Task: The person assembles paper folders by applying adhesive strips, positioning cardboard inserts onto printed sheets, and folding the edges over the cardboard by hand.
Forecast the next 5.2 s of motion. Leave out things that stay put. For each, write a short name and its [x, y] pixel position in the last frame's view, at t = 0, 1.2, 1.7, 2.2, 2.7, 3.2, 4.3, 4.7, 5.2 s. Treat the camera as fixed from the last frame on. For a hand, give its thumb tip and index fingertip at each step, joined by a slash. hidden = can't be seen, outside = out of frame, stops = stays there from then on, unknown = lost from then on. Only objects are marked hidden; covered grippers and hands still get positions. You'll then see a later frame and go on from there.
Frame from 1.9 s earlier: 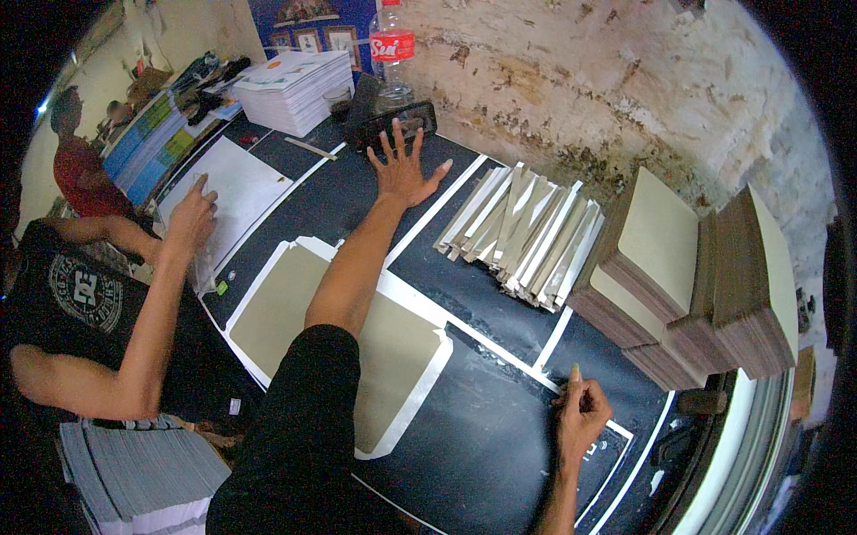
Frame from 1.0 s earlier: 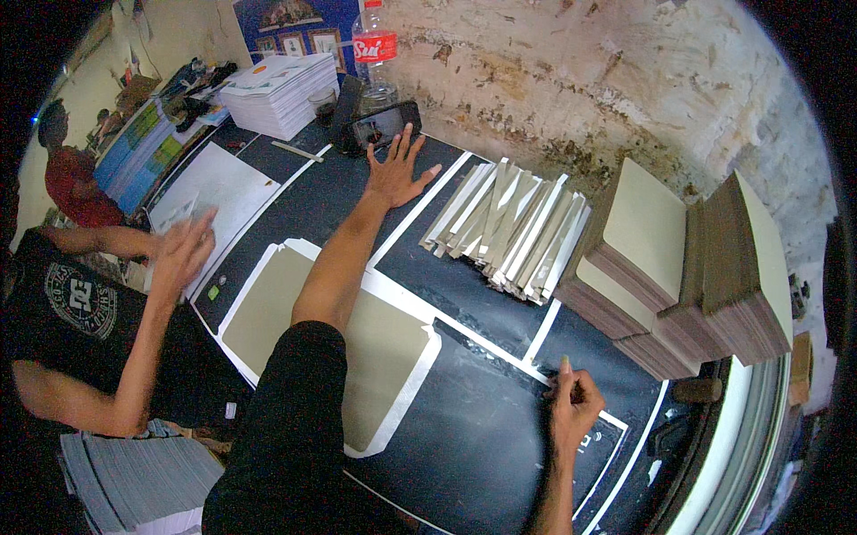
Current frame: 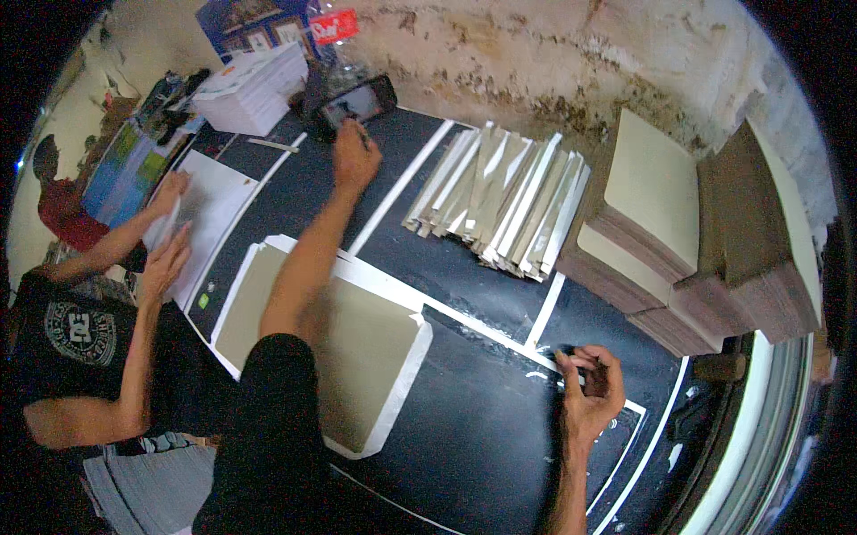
left hand: [364, 139]/[354, 129] [353, 141]/[342, 132] [359, 138]/[350, 144] [360, 144]/[361, 143] [375, 149]/[363, 145] [372, 148]/[340, 135] [387, 143]/[342, 131] [388, 143]/[344, 129] [386, 143]/[360, 124]
right hand: [560, 361]/[579, 351] [574, 392]/[579, 397] [571, 373]/[588, 364] [569, 353]/[573, 346] [571, 351]/[573, 350] [582, 342]/[583, 333] [577, 344]/[575, 341] stops

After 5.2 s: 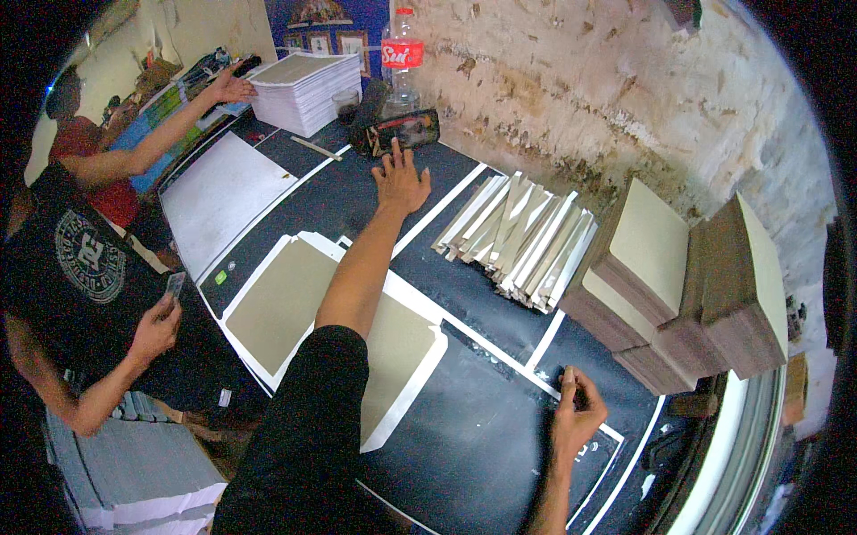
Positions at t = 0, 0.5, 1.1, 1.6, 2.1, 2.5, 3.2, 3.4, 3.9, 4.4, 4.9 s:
left hand: [426, 172]/[405, 149] [434, 177]/[430, 154] [440, 171]/[430, 144] [439, 170]/[427, 142] [436, 174]/[431, 154] [430, 206]/[414, 190] [431, 179]/[426, 146] [430, 172]/[427, 140] [442, 198]/[436, 174] [457, 307]/[449, 267] [310, 460]/[307, 463]
right hand: [569, 373]/[569, 371] [571, 373]/[571, 371] [572, 377]/[571, 375] [571, 377]/[571, 374] [572, 366]/[569, 390] [575, 362]/[574, 371] [577, 373]/[582, 372] [573, 376]/[582, 375] [574, 366]/[578, 376] [559, 369]/[566, 360] [540, 459]/[584, 437]

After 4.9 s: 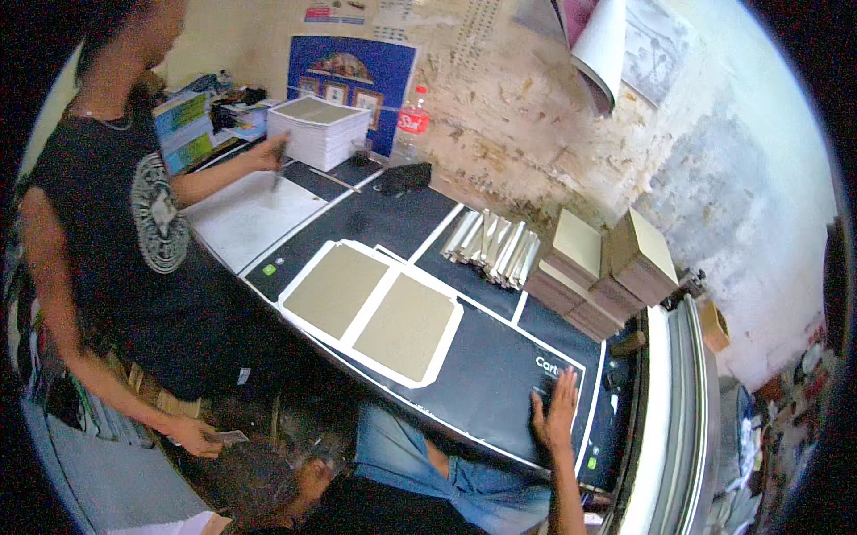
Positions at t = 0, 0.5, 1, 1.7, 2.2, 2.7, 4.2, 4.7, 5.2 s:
left hand: [331, 464]/[326, 468] [229, 423]/[229, 427] [230, 383]/[241, 388] [261, 268]/[291, 276] [365, 212]/[382, 219] [409, 336]/[431, 312] [516, 219]/[462, 125] [480, 172]/[429, 86] [482, 224]/[455, 163]
right hand: [544, 399]/[570, 375] [566, 405]/[589, 390] [563, 401]/[586, 389] [570, 409]/[589, 394] [567, 414]/[586, 399] [566, 413]/[584, 400] [663, 314]/[696, 271] [692, 313]/[735, 267] [708, 383]/[745, 354]

